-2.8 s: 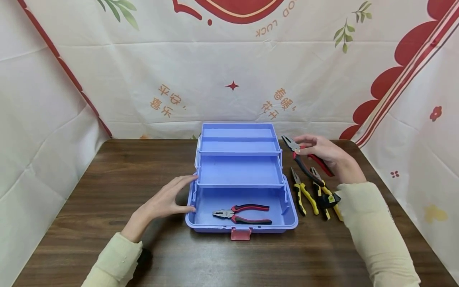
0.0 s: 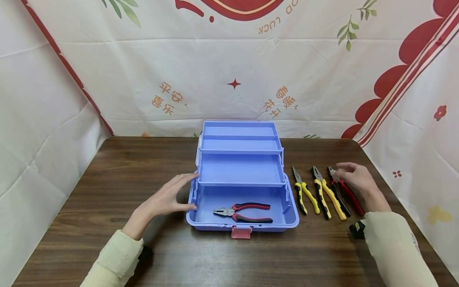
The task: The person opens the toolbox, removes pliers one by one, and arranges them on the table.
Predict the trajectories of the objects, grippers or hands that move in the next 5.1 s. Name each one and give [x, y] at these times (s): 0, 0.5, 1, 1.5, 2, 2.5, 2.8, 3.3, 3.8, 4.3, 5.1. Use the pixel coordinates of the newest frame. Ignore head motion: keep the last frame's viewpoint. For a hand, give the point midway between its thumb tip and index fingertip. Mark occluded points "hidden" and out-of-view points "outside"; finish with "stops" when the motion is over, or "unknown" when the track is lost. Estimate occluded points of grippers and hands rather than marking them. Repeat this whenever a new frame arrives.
red and black pliers: [242, 213] [242, 213] [242, 213] [242, 213] [242, 213] [242, 213] [243, 215] [244, 218] [245, 219] [248, 217] [253, 210]
right hand: [341, 168] [302, 158] [264, 165] [239, 180] [229, 205] [235, 209] [239, 213] [241, 218] [238, 220] [240, 221] [244, 213]

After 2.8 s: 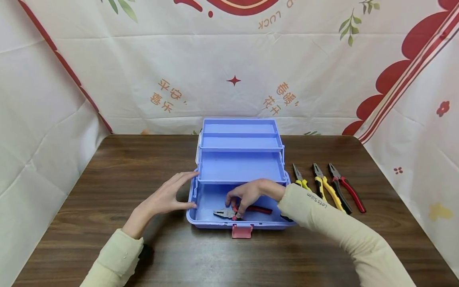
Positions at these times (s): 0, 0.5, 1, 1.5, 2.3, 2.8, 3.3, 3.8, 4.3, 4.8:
red and black pliers: [243, 214] [244, 217] [245, 217] [248, 216] [253, 208] [263, 201] [282, 197] [303, 199] [321, 201] [339, 197]
right hand: [239, 212] [241, 217] [238, 218] [240, 219] [245, 212] [254, 202] [271, 198] [292, 195] [311, 193] [330, 186]

